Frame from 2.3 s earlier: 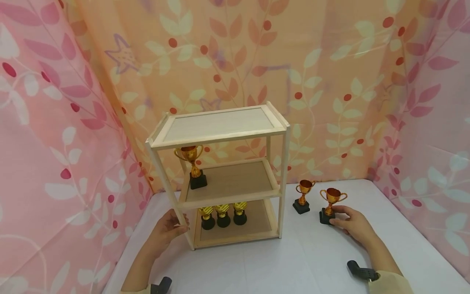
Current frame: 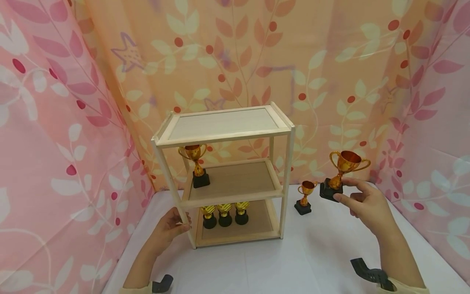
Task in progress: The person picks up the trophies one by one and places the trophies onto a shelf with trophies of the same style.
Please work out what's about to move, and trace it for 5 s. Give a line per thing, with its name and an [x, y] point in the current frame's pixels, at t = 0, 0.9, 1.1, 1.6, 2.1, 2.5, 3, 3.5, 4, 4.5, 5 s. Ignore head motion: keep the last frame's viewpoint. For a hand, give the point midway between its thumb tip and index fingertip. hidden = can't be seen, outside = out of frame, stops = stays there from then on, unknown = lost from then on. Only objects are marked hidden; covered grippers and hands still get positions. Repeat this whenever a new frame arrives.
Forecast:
gold two-handled trophy cup with black base: [340, 176] [327, 182] [322, 184] [300, 192] [269, 194] [251, 187] [241, 175] [234, 165] [231, 160] [228, 161] [226, 161]
right hand: [339, 188] [327, 197] [323, 200] [303, 208] [271, 210] [253, 202] [242, 188] [236, 179] [232, 172] stops

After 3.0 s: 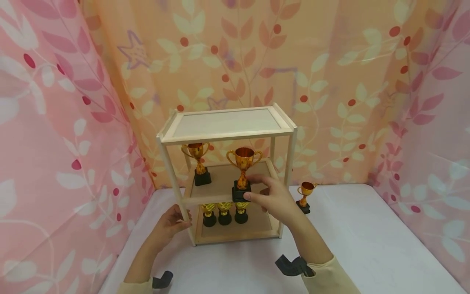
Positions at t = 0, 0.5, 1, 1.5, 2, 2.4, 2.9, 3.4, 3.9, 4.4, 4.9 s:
gold two-handled trophy cup with black base: [243, 173] [237, 164] [233, 159] [230, 160] [228, 160] stops
right hand: [244, 187] [237, 177] [234, 170] [232, 170] [231, 170] [230, 170] [229, 171] [227, 171] [227, 171] [229, 170] [233, 171]

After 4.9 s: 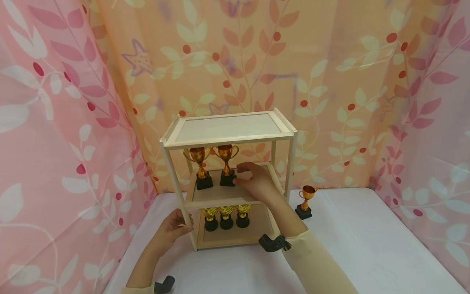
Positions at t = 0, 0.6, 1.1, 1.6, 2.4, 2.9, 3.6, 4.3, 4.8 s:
right hand: [234, 174] [239, 183] [247, 197] [259, 207] [275, 207] [286, 202] [300, 193] [314, 187] [319, 188]

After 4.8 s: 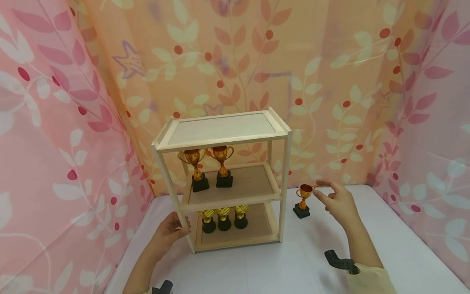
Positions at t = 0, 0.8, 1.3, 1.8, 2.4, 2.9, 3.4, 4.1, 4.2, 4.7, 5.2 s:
gold two-handled trophy cup with black base: [303, 201] [303, 201] [303, 201] [304, 200] [302, 201] [302, 202] [301, 203] [302, 201] [303, 200] [306, 192] [311, 182]
right hand: [316, 187] [317, 198] [311, 207] [307, 210] [306, 211] [304, 211] [302, 212] [304, 210] [305, 209] [306, 202] [311, 192]

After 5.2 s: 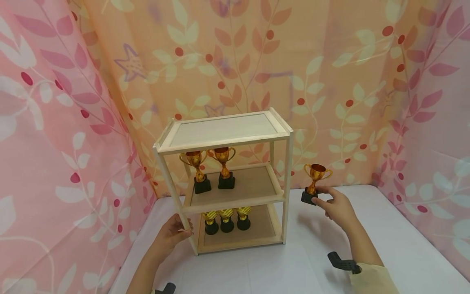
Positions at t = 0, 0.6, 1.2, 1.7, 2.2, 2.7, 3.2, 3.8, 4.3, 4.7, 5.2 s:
gold two-handled trophy cup with black base: [314, 184] [320, 177] [325, 172] [322, 173] [318, 178] [308, 182] [299, 185] [289, 187] [280, 191] [273, 194] [263, 186]
right hand: [314, 193] [321, 187] [324, 184] [323, 187] [320, 193] [311, 198] [301, 200] [292, 202] [284, 205] [279, 207] [266, 200]

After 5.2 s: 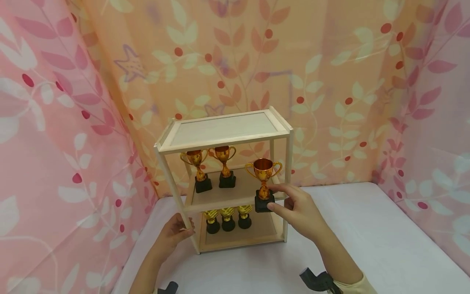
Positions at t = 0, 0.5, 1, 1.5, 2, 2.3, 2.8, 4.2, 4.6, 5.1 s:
gold two-handled trophy cup with black base: [264, 185] [257, 173] [254, 165] [250, 160] [251, 158] [250, 160] [253, 163] [251, 166] stops
right hand: [267, 198] [258, 187] [256, 177] [253, 169] [255, 167] [255, 169] [257, 171] [254, 175] stops

